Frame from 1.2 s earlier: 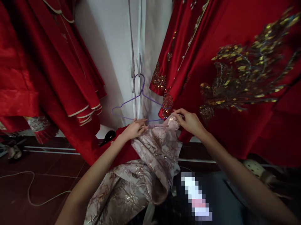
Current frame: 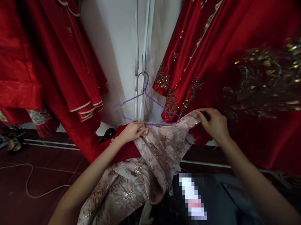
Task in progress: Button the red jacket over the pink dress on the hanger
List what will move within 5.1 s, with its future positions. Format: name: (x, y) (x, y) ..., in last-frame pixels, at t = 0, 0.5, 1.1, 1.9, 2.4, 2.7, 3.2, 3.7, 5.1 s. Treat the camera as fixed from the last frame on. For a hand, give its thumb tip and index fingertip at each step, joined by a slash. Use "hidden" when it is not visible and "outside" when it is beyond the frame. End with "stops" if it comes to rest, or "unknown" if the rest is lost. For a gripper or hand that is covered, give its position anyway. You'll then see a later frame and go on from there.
purple wire hanger: (144, 99) (145, 99) (143, 99) (149, 98) (150, 97) (149, 97) (149, 98) (149, 98) (146, 98)
small red jacket: (124, 149) (124, 149) (124, 149) (124, 149) (124, 149) (124, 149) (124, 149) (122, 151) (132, 128)
left hand: (147, 130)/(146, 132) (151, 132)/(151, 133) (147, 132)/(145, 134) (118, 118)/(120, 121) (113, 121)/(113, 120) (114, 117)/(114, 116) (112, 118)/(112, 117) (114, 145)/(117, 140) (134, 106)/(132, 108)
right hand: (198, 114)/(197, 112) (191, 108)/(189, 108) (199, 109)/(197, 109) (178, 105)/(178, 104) (178, 103)/(179, 103) (178, 104)/(179, 104) (176, 105)/(178, 106) (176, 105)/(177, 106) (147, 117)/(142, 118)

